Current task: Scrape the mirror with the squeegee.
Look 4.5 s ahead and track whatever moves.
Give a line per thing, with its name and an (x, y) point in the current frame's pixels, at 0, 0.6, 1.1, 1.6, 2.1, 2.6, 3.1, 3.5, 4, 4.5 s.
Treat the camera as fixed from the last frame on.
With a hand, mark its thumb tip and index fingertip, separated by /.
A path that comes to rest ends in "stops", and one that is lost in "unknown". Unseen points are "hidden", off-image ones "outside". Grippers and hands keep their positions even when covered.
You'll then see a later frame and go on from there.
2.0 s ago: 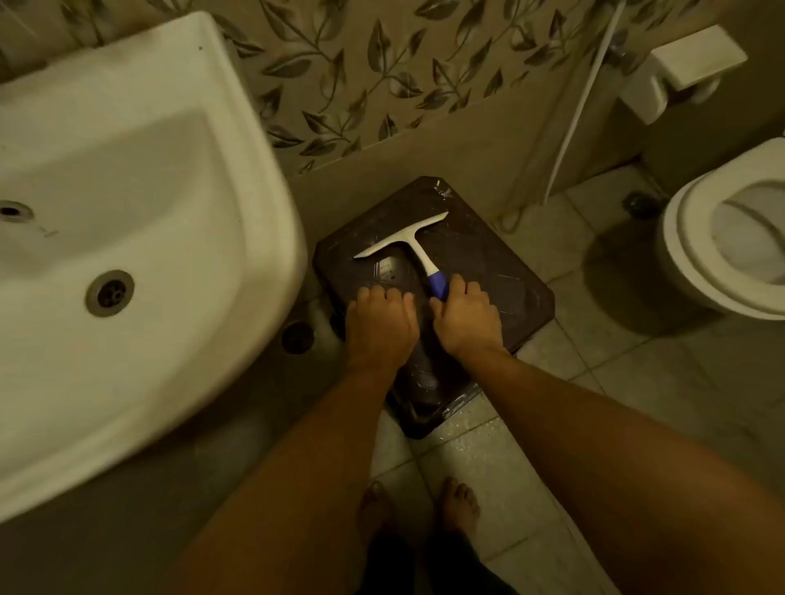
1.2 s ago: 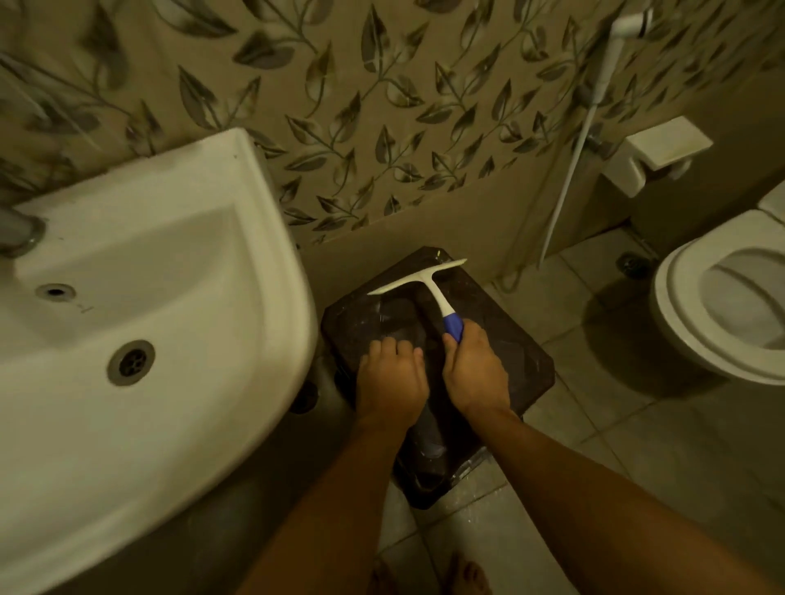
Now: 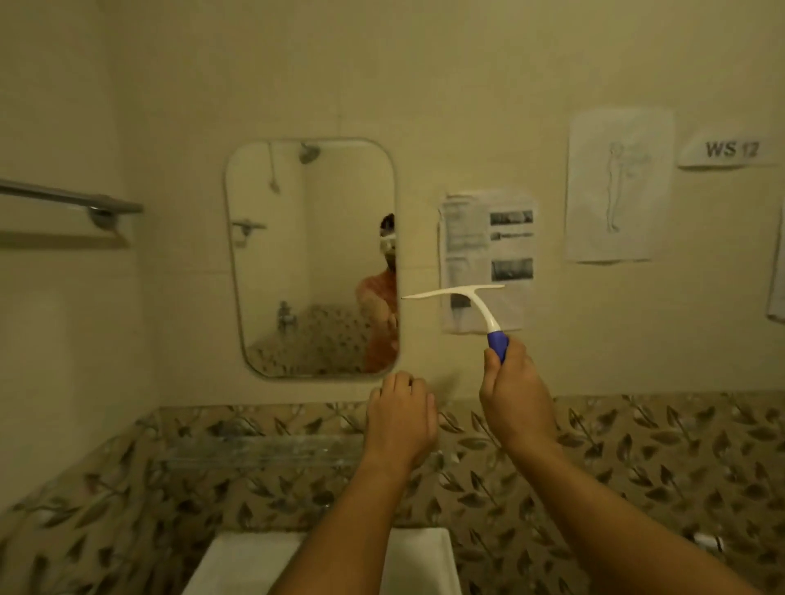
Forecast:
white squeegee with blue handle: (487, 313) (368, 173) (346, 148) (342, 147) (342, 155) (345, 198) (350, 174) (332, 144) (328, 151) (325, 192)
left hand: (430, 393)/(421, 391) (306, 284)/(306, 261) (304, 279)/(302, 241) (306, 283)/(306, 248) (309, 295)/(305, 254) (310, 296)/(306, 252) (312, 298)/(307, 252) (313, 303)/(306, 252) stops
right hand: (492, 350)/(501, 346) (367, 209)/(389, 199) (345, 183)/(358, 147) (345, 177)/(348, 138) (346, 193)/(350, 147) (344, 237)/(352, 194) (353, 208)/(354, 167) (335, 193)/(334, 138) (327, 198)/(335, 150) (323, 238)/(330, 191)

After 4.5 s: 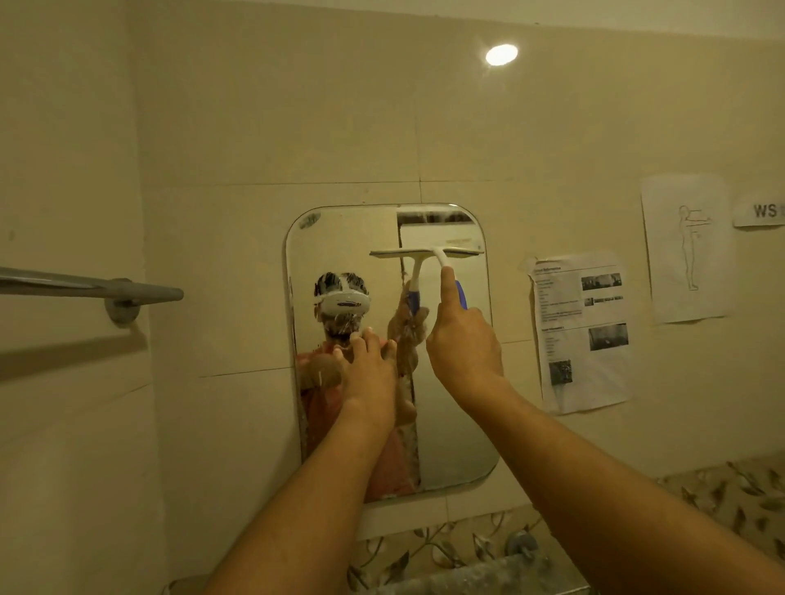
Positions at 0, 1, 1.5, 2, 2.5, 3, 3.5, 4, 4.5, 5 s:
white squeegee with blue handle: (445, 265) (457, 215) (472, 279) (478, 263) (453, 240) (444, 311) (398, 218) (382, 249) (394, 316) (349, 232)
left hand: (409, 405)/(389, 335) (409, 405)/(391, 337) (408, 403)/(391, 336) (410, 406)/(390, 336) (409, 411)/(390, 338) (410, 413)/(389, 338) (375, 396)/(358, 329) (353, 410)/(337, 342) (356, 416)/(338, 343) (351, 417)/(339, 346)
right hand: (440, 320)/(454, 263) (463, 252)/(457, 203) (472, 320)/(479, 266) (477, 294)/(482, 244) (450, 287)/(460, 230) (443, 359)/(455, 303) (399, 260)/(407, 208) (384, 305)/(391, 248) (392, 378)/(404, 317) (351, 272)/(357, 214)

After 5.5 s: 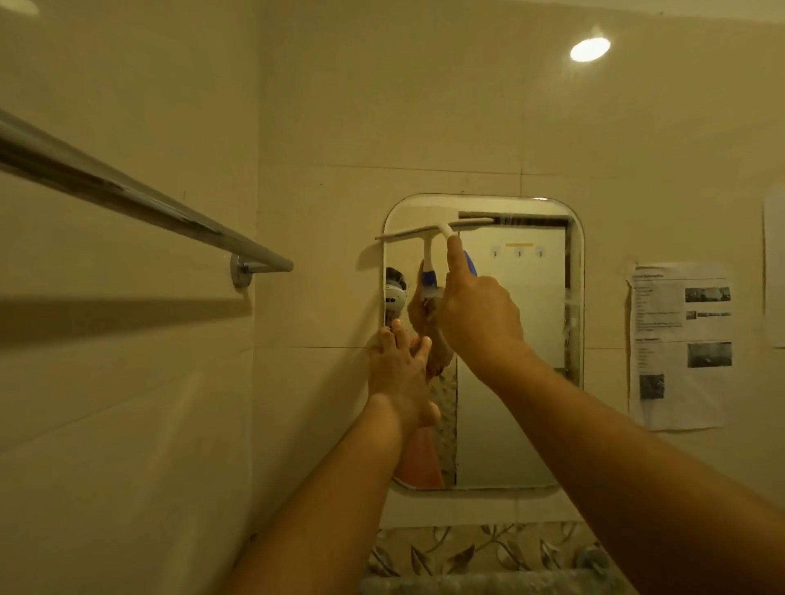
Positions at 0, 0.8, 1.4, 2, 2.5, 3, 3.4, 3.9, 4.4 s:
white squeegee with blue handle: (450, 236) (440, 204) (443, 278) (459, 317) (438, 201) (458, 292) (468, 323) (473, 197) (490, 306)
left hand: (437, 404)/(424, 334) (435, 405)/(426, 334) (433, 411)/(424, 339) (436, 439)/(422, 361) (439, 444)/(422, 365) (444, 438)/(421, 365) (439, 442)/(420, 362) (443, 441)/(422, 365) (441, 435)/(419, 362)
right hand: (449, 294)/(461, 231) (446, 257)/(448, 190) (448, 344)/(453, 277) (462, 374)/(469, 309) (449, 250)/(446, 189) (461, 347)/(467, 285) (470, 374)/(477, 311) (478, 233)/(474, 182) (490, 360)/(501, 299)

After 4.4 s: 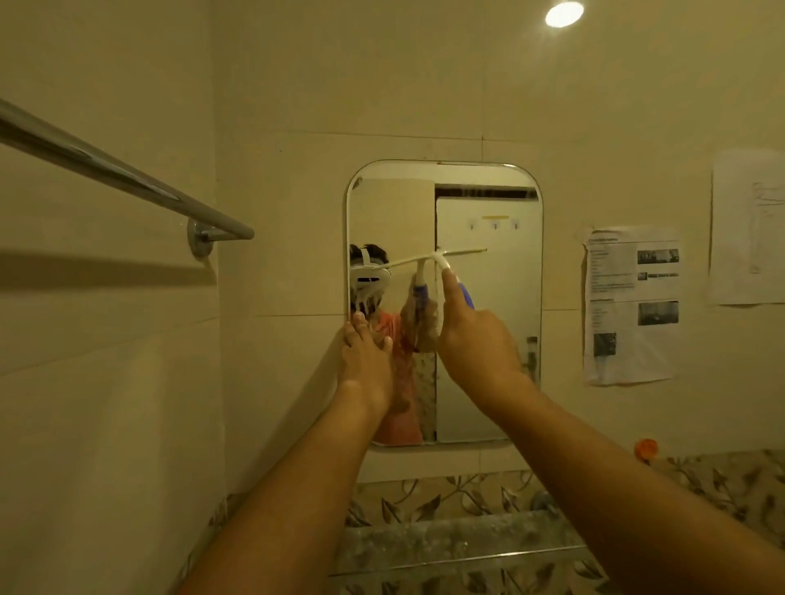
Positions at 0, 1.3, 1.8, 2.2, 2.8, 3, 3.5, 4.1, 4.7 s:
white squeegee with blue handle: (445, 267) (497, 228) (497, 299) (548, 186) (543, 225) (541, 257) (522, 317) (540, 160) (504, 276)
right hand: (446, 319)/(456, 260) (490, 271)/(504, 215) (495, 343)/(508, 287) (546, 219)/(550, 178) (532, 262)/(545, 212) (528, 292)/(545, 244) (512, 356)/(530, 310) (535, 197)/(539, 155) (497, 325)/(515, 270)

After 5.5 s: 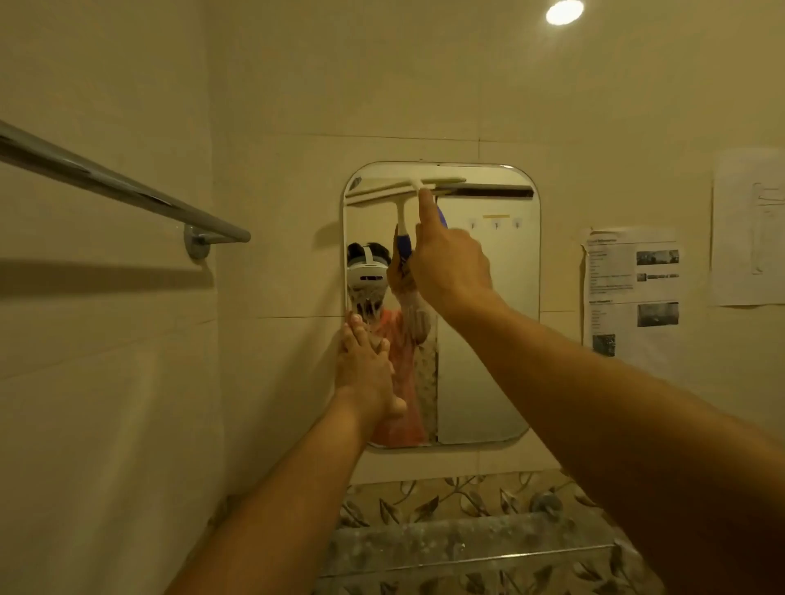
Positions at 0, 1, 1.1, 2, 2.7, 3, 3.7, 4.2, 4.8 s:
white squeegee with blue handle: (423, 193) (409, 309) (411, 324) (380, 209) (377, 315) (383, 348) (403, 327) (417, 186) (439, 300)
left hand: (407, 397)/(382, 330) (397, 445)/(378, 374) (393, 449)/(378, 376) (391, 457)/(379, 381) (394, 457)/(367, 378) (401, 452)/(379, 380) (391, 492)/(373, 417) (392, 483)/(373, 415) (398, 484)/(373, 417)
right hand: (426, 245)/(430, 179) (408, 375)/(418, 309) (408, 387)/(424, 324) (385, 257)/(385, 199) (379, 374)/(388, 312) (384, 407)/(395, 347) (402, 382)/(411, 323) (419, 229)/(418, 175) (443, 345)/(447, 292)

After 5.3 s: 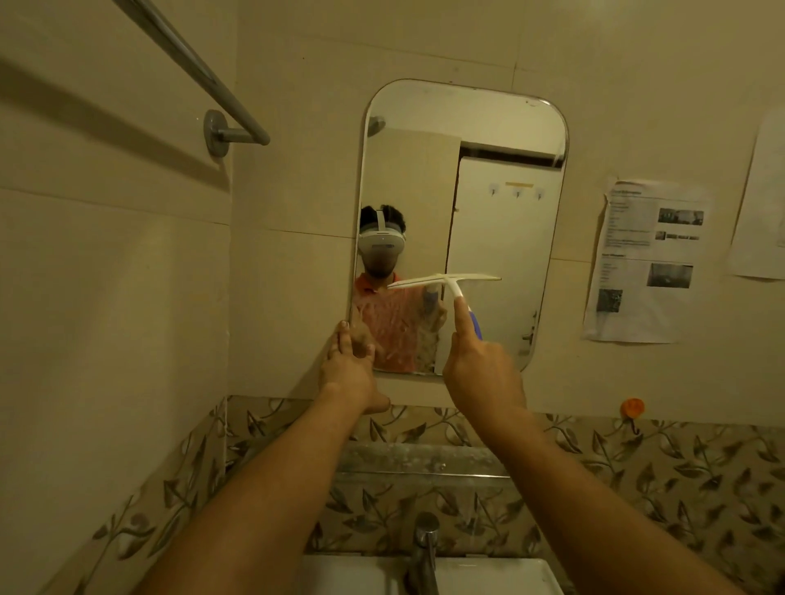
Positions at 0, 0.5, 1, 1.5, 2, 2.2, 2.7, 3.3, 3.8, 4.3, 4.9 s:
white squeegee with blue handle: (456, 292) (456, 188) (412, 104) (413, 209) (423, 289) (432, 313) (531, 134) (543, 136) (514, 250) (498, 304) (604, 132)
left hand: (383, 400)/(371, 339) (385, 399)/(372, 340) (383, 400)/(372, 339) (385, 398)/(372, 339) (388, 396)/(371, 336) (385, 397)/(371, 334) (392, 393)/(366, 352) (393, 396)/(363, 353) (386, 391)/(373, 340) stops
right hand: (455, 347)/(470, 290) (450, 229)/(465, 178) (416, 164)/(417, 93) (416, 266)/(423, 204) (426, 353)/(432, 296) (439, 379)/(444, 315) (528, 163)/(534, 120) (532, 177)/(549, 125) (502, 291)/(525, 243) (484, 350)/(510, 301) (594, 154)/(603, 118)

